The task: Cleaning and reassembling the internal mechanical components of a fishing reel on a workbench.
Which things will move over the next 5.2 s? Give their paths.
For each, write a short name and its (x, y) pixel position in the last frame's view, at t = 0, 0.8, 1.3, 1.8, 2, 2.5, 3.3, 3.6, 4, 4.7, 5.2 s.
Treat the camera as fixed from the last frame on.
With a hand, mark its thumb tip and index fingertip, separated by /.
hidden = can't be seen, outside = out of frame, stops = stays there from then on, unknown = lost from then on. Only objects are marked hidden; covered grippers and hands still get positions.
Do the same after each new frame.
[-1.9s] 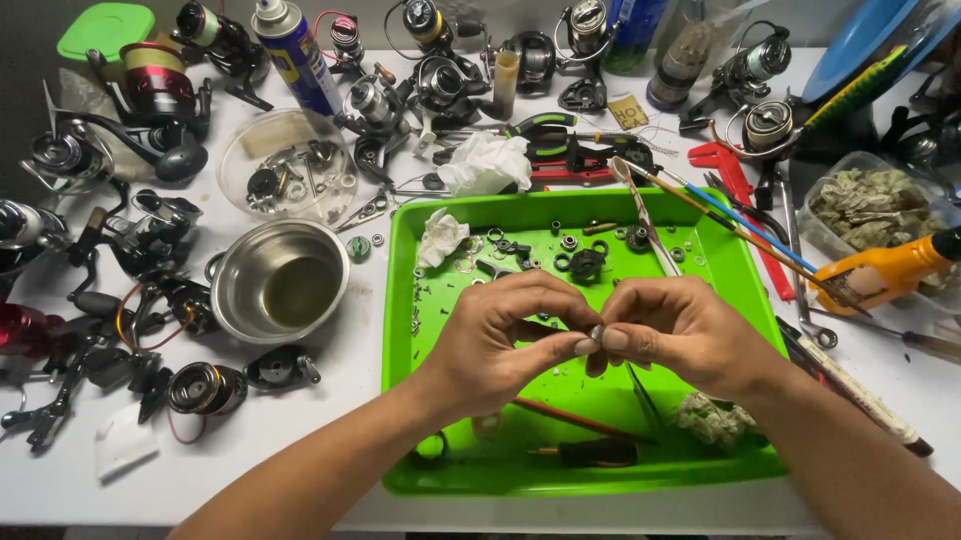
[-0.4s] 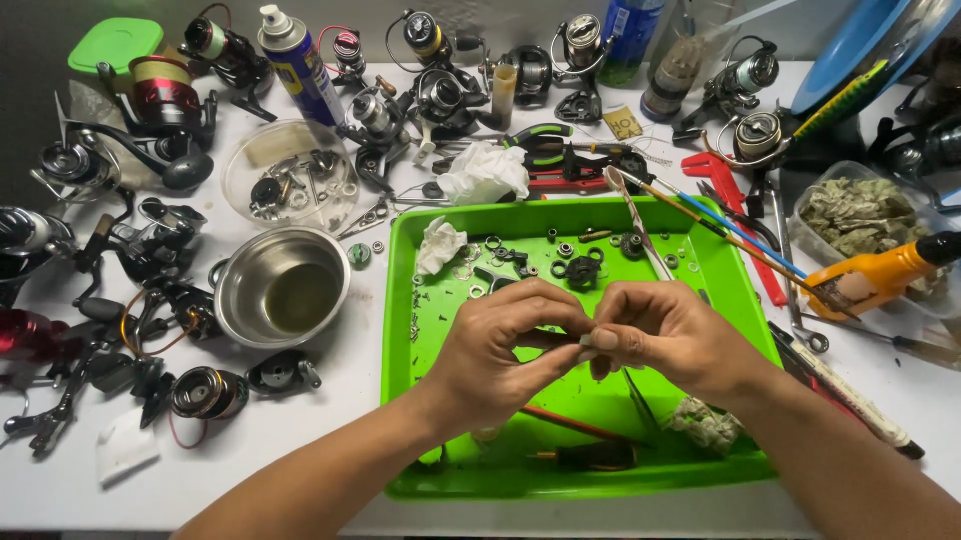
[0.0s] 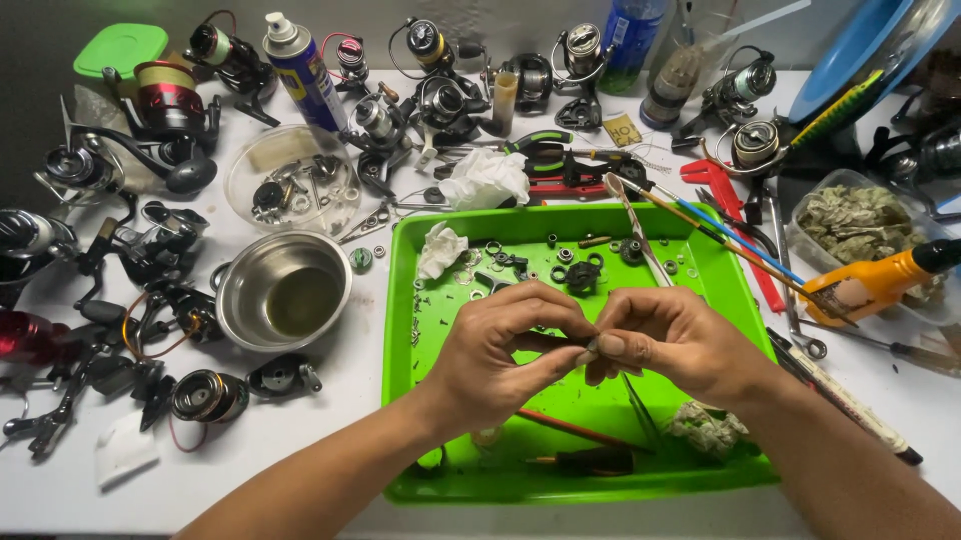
small metal roller bushing: (592, 345) (590, 341) (587, 342) (576, 316) (566, 306) (583, 332) (584, 345) (586, 359) (583, 364) hidden hidden
small piece of sandpaper: (595, 345) (593, 342) (590, 344) (590, 328) (603, 317) (589, 332) (593, 345) (592, 361) (585, 366) (589, 362) (580, 359)
left hand: (582, 351)/(592, 329) (581, 346)/(591, 323) (581, 347)/(591, 326) (569, 324)/(572, 300) (559, 315)/(564, 293) (577, 339)/(580, 315) (581, 348)/(585, 333) (588, 366)/(591, 345) stops
right hand: (591, 343)/(597, 361) (595, 339)/(601, 356) (592, 335)/(601, 352) (602, 326)/(595, 339) (614, 315)/(609, 313) (596, 335)/(598, 332) (590, 344)/(583, 344) (586, 350)/(583, 354) (586, 362)/(593, 369) stops

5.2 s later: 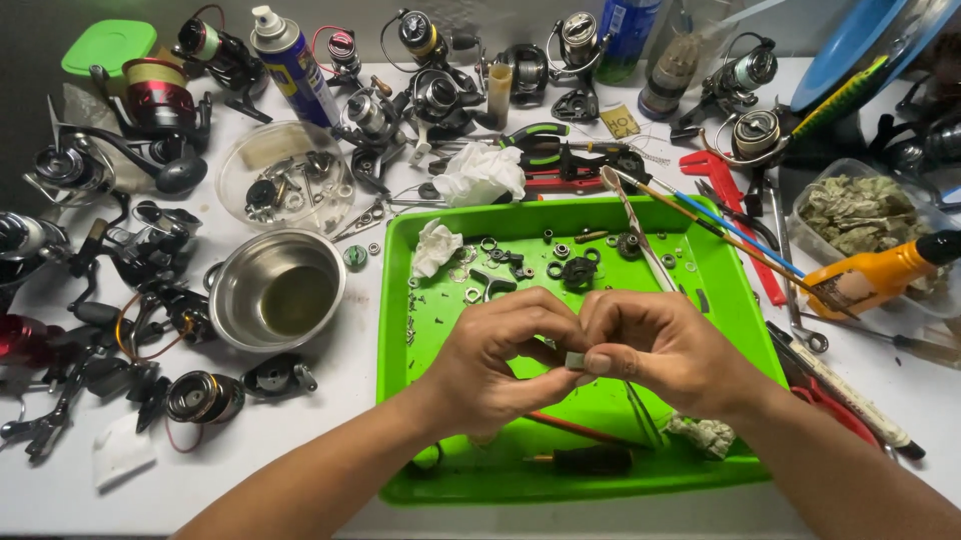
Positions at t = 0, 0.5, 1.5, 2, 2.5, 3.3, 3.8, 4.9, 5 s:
small metal roller bushing: hidden hidden hidden hidden (581, 361) (581, 356) (582, 359) (561, 328) (559, 328)
small piece of sandpaper: (575, 360) (577, 365) (575, 358) (576, 360) (583, 361) (584, 356) (584, 357) (594, 335) (590, 337)
left hand: (582, 368)/(587, 348) (584, 373)/(588, 354) (584, 369)/(585, 349) (585, 370)/(589, 350) (577, 368)/(578, 344) (578, 362)/(579, 341) (576, 363)/(581, 341) (557, 342)/(558, 317) (558, 341)/(554, 315)
right hand: (577, 358)/(587, 366) (575, 361)/(586, 369) (575, 356)/(590, 370) (577, 354)/(589, 367) (580, 352)/(582, 367) (583, 347)/(585, 364) (585, 348)/(584, 362) (606, 327)/(599, 339) (603, 326)/(591, 336)

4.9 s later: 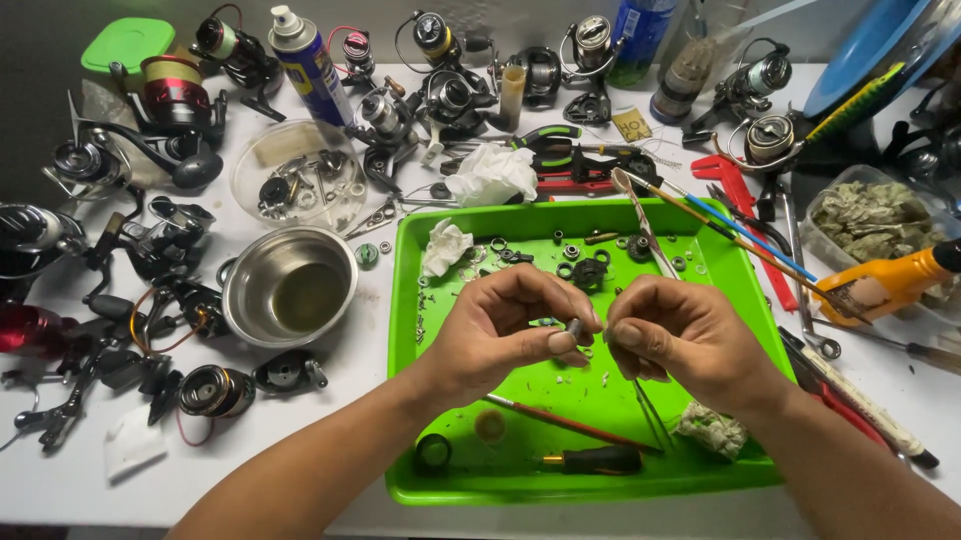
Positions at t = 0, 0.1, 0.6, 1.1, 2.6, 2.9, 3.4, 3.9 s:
small metal roller bushing: (575, 327) (574, 327) (586, 330) (585, 340) hidden hidden hidden (595, 389)
small piece of sandpaper: (607, 334) (603, 336) (606, 329) (586, 336) (581, 350) (588, 354) (593, 380) (597, 388)
left hand: (571, 341)/(572, 316) (572, 340)/(568, 314) (582, 347)/(580, 320) (589, 346)/(589, 322) (591, 363)/(598, 338) (594, 369)/(599, 346) (596, 385)/(601, 366) (598, 394)/(603, 374)
right hand: (619, 327)/(612, 339) (617, 326)/(604, 336) (618, 325)/(612, 327) (596, 340)/(593, 343) (598, 350)/(597, 361) (601, 354)/(598, 370) (601, 388)/(607, 397) (606, 394)/(615, 401)

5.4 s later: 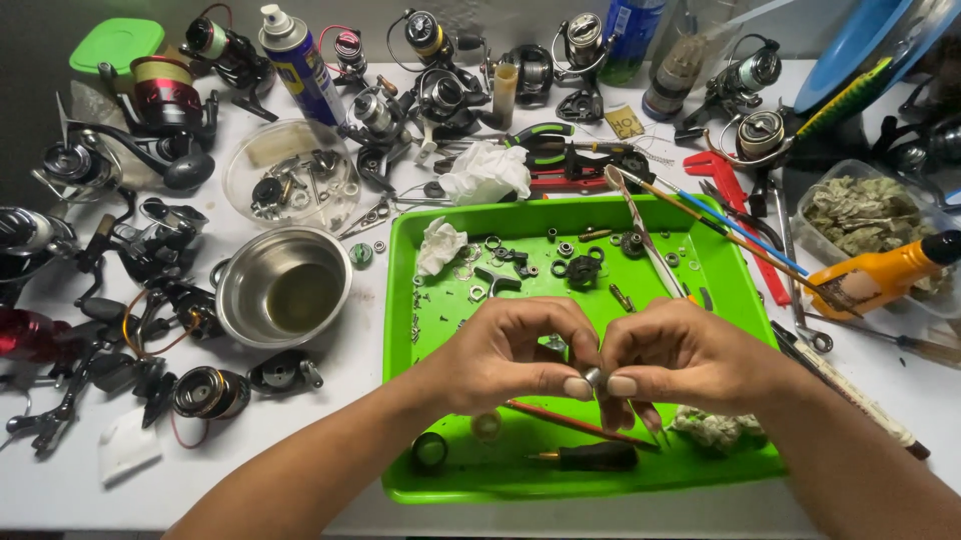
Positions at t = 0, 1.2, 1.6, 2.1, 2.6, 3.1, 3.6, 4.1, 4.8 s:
small metal roller bushing: (593, 376) (581, 348) (582, 352) (585, 354) (587, 355) (587, 359) hidden hidden (589, 362)
small piece of sandpaper: (599, 380) (586, 346) (585, 352) (583, 356) (590, 355) (590, 358) (583, 362) (579, 355) (593, 362)
left hand: (586, 382)/(592, 361) (582, 357)/(586, 335) (580, 357)/(585, 338) (582, 360)/(587, 341) (583, 363)/(584, 342) (588, 370)/(584, 344) stops
right hand: (609, 390)/(607, 405) (593, 337)/(599, 359) (591, 343)/(587, 362) (593, 348)/(592, 368) (596, 352)/(595, 373) (599, 356)/(591, 379) (592, 364)/(592, 383) (590, 355)/(589, 377) (597, 360)/(590, 381)

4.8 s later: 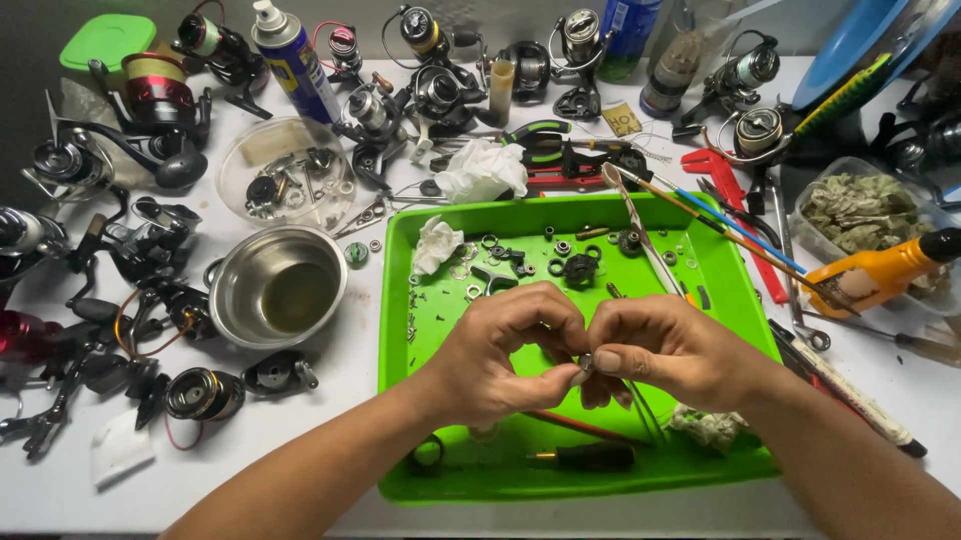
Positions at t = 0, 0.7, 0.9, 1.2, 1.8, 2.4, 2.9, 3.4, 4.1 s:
small metal roller bushing: (586, 361) (581, 352) (580, 349) (578, 345) (564, 330) (565, 323) (569, 324) (569, 326) (582, 339)
small piece of sandpaper: (590, 361) (579, 361) (579, 359) (584, 347) (596, 339) (603, 337) (597, 318) (601, 325) (587, 338)
left hand: (582, 371)/(583, 347) (584, 374)/(585, 348) (584, 372)/(585, 347) (575, 356)/(576, 331) (564, 346)/(555, 322) (562, 341)/(562, 312) (568, 339)/(559, 319) (565, 340)/(559, 319) (580, 359)/(575, 332)
right hand: (594, 359)/(588, 381) (587, 362)/(587, 381) (586, 360)/(584, 375) (590, 353)/(580, 368) (605, 329)/(600, 325) (616, 329)/(616, 321) (611, 325)/(613, 317) (615, 323)/(618, 322) (595, 339)/(598, 336)

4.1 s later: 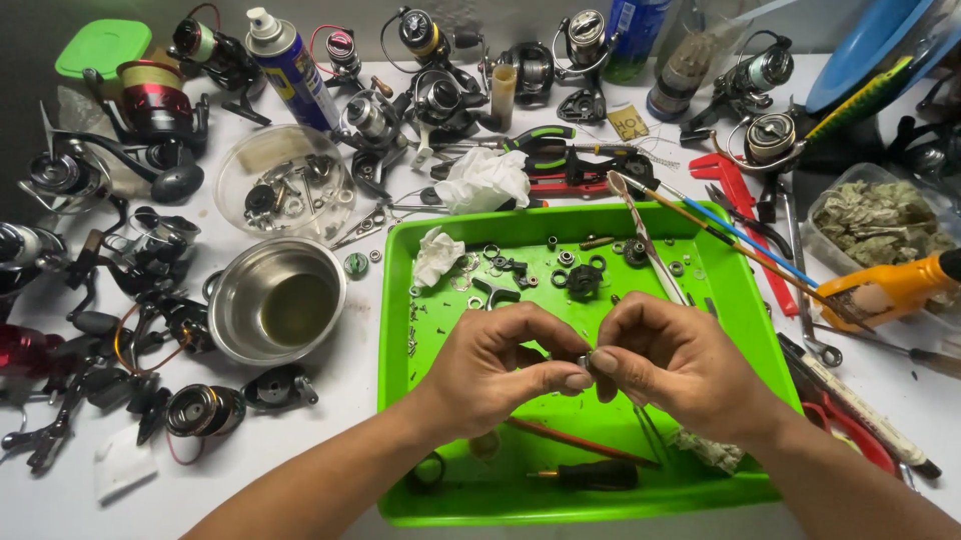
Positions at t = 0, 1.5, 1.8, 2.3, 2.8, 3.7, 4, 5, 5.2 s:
small metal roller bushing: (584, 361) (578, 358) (584, 356) (585, 346) (589, 352) (590, 354) (581, 337) (576, 344) (579, 348)
small piece of sandpaper: (590, 359) (583, 354) (588, 355) (588, 343) (593, 348) (594, 353) (596, 348) (589, 354) (605, 345)
left hand: (582, 382)/(578, 354) (585, 369)/(590, 356) (586, 372)/(592, 365) (584, 363)/(591, 353) (584, 362)/(589, 356) (578, 358)/(587, 345) (568, 347)/(578, 322) (576, 360)/(569, 336) (575, 361)/(571, 338)
right hand: (598, 361)/(602, 356) (585, 355)/(587, 375) (589, 358)/(592, 377) (594, 347)/(590, 368) (599, 350)/(591, 376) (600, 361)/(600, 389) (612, 346)/(597, 357) (602, 357)/(597, 333) (612, 351)/(605, 355)

